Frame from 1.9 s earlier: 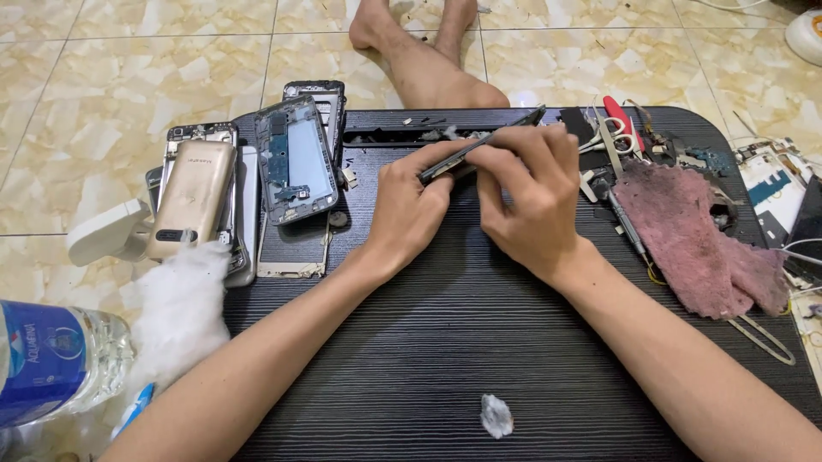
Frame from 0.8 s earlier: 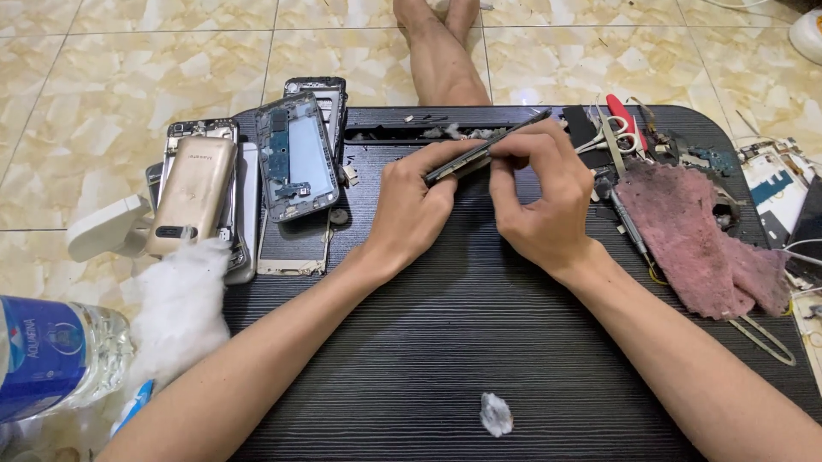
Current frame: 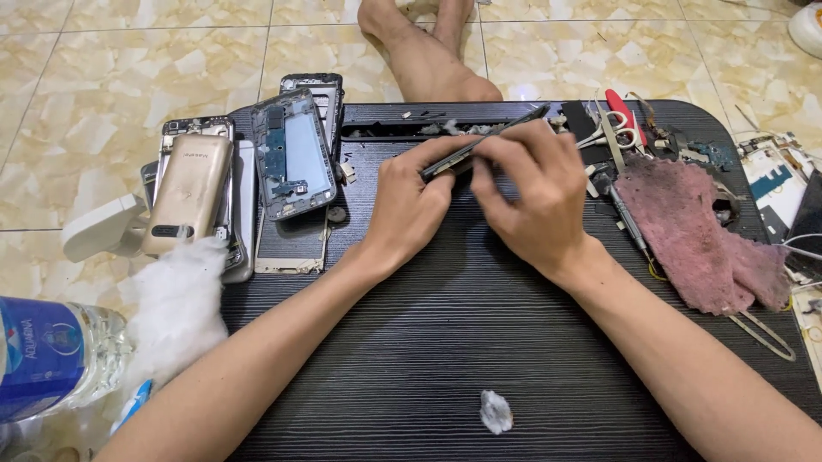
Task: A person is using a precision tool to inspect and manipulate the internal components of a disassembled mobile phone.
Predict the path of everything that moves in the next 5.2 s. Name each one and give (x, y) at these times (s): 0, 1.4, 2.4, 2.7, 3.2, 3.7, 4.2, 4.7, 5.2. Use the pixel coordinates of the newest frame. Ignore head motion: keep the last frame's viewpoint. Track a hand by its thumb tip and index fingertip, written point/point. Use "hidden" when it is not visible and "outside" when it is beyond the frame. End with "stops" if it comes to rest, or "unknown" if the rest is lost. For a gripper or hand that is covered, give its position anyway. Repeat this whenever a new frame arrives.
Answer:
black disassembled phone: (483, 144) (469, 140) stops
metal tweezers: hidden (543, 108) (559, 138) (545, 158) (528, 193) (510, 208) (524, 200) (514, 207) (505, 206)
left hand: (437, 176)/(482, 139) (430, 178)/(466, 139) (427, 175)/(462, 138) (429, 177)/(462, 140) (433, 177)/(468, 145) stops
right hand: (478, 152)/(474, 143) (545, 124)/(550, 112) (532, 140)/(520, 106) (517, 132)/(504, 108) (485, 166)/(500, 165) (476, 177)/(484, 183) (486, 168)/(493, 173) (480, 172)/(488, 182) (470, 173)/(480, 182)

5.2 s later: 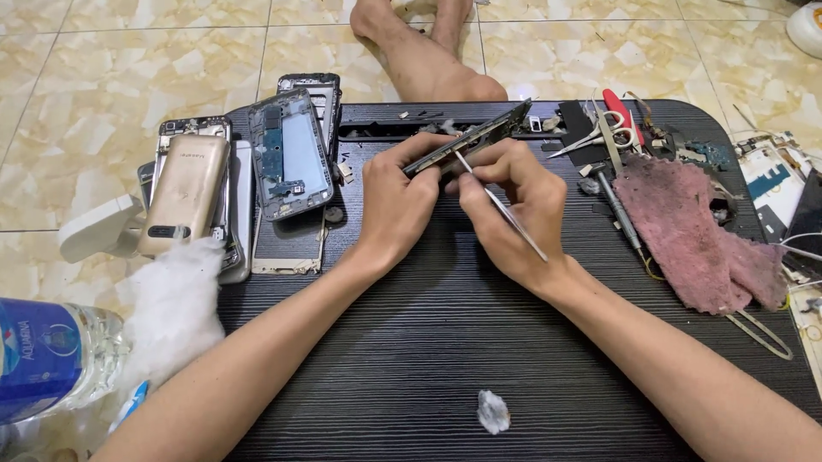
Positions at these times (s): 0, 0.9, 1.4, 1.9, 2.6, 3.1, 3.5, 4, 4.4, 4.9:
metal tweezers: (501, 207) (508, 207) (508, 207) (506, 209) (505, 207) (508, 208) (525, 199) (513, 202) (506, 209) (511, 203)
right hand: (466, 174)/(476, 182) (476, 174)/(484, 181) (473, 174)/(484, 181) (473, 177)/(481, 184) (474, 175)/(482, 182) (472, 176)/(484, 182) (486, 165)/(490, 174) (477, 171)/(485, 179) stops

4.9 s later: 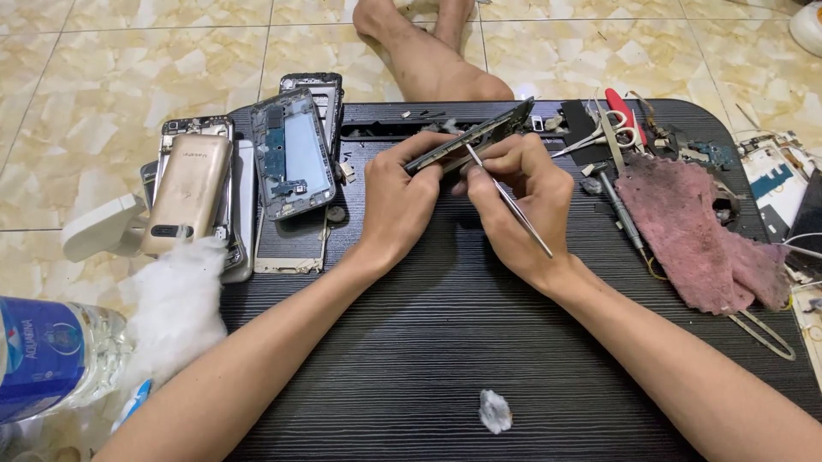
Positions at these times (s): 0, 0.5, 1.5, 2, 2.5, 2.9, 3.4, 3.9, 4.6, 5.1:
metal tweezers: (510, 200) (502, 202) (494, 205) (494, 205) (491, 204) (500, 202) (501, 204) (518, 197) (525, 197) (525, 196)
right hand: (475, 167)/(484, 174) (468, 168)/(479, 172) (463, 166)/(477, 168) (462, 166)/(476, 166) (458, 168)/(471, 168) (466, 159)/(478, 166) (466, 164)/(479, 175) (481, 156)/(494, 168) stops

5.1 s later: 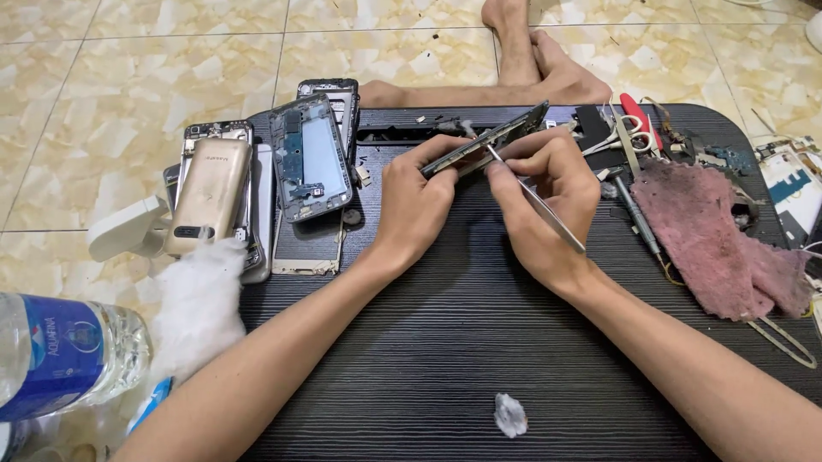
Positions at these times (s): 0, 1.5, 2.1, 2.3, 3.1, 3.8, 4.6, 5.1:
metal tweezers: (536, 199) (524, 204) (511, 214) (518, 208) (512, 214) (515, 212) (509, 219) (508, 219)
right hand: (496, 162)/(510, 174) (493, 167)/(505, 177) (477, 175)/(493, 184) (488, 171)/(500, 180) (484, 173)/(495, 183) (487, 172)/(498, 182) (474, 178)/(489, 188) (474, 180)/(488, 190)

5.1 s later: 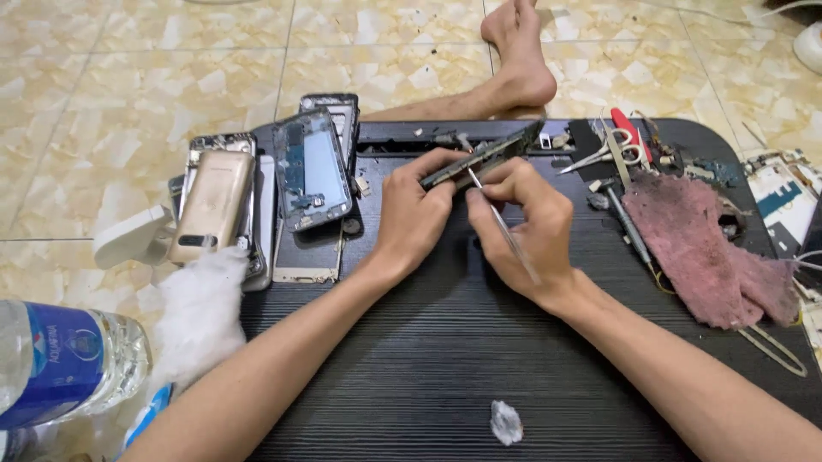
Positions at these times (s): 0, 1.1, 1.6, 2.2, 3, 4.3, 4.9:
metal tweezers: (503, 226) (523, 213) (528, 209) (511, 218) (525, 211) (517, 211) (502, 224)
right hand: (470, 187)/(484, 198) (488, 176)/(498, 188) (491, 173)/(500, 181) (473, 184)/(487, 191) (487, 176)/(500, 184) (487, 176)/(498, 183) (467, 187)/(478, 196)

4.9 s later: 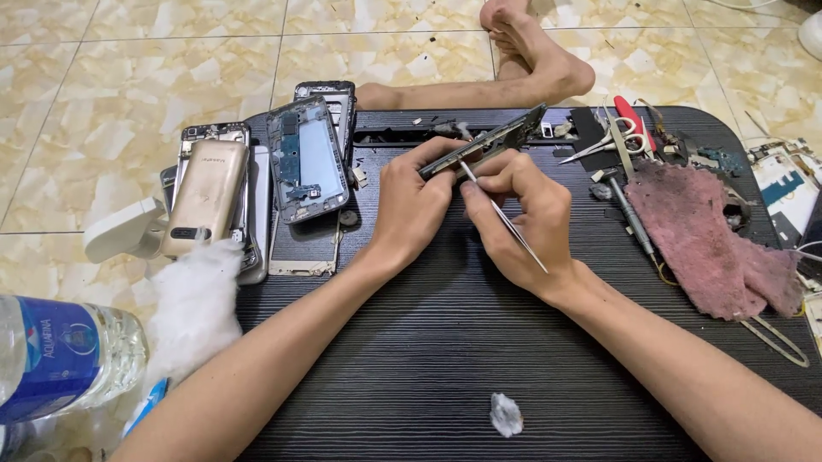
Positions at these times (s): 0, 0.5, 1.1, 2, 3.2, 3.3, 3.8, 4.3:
right hand: (468, 179)/(479, 188) (471, 173)/(482, 183) (471, 177)/(483, 187) (477, 174)/(487, 185) (478, 174)/(489, 186) (458, 184)/(473, 193) (454, 189)/(468, 200) (462, 186)/(478, 195)

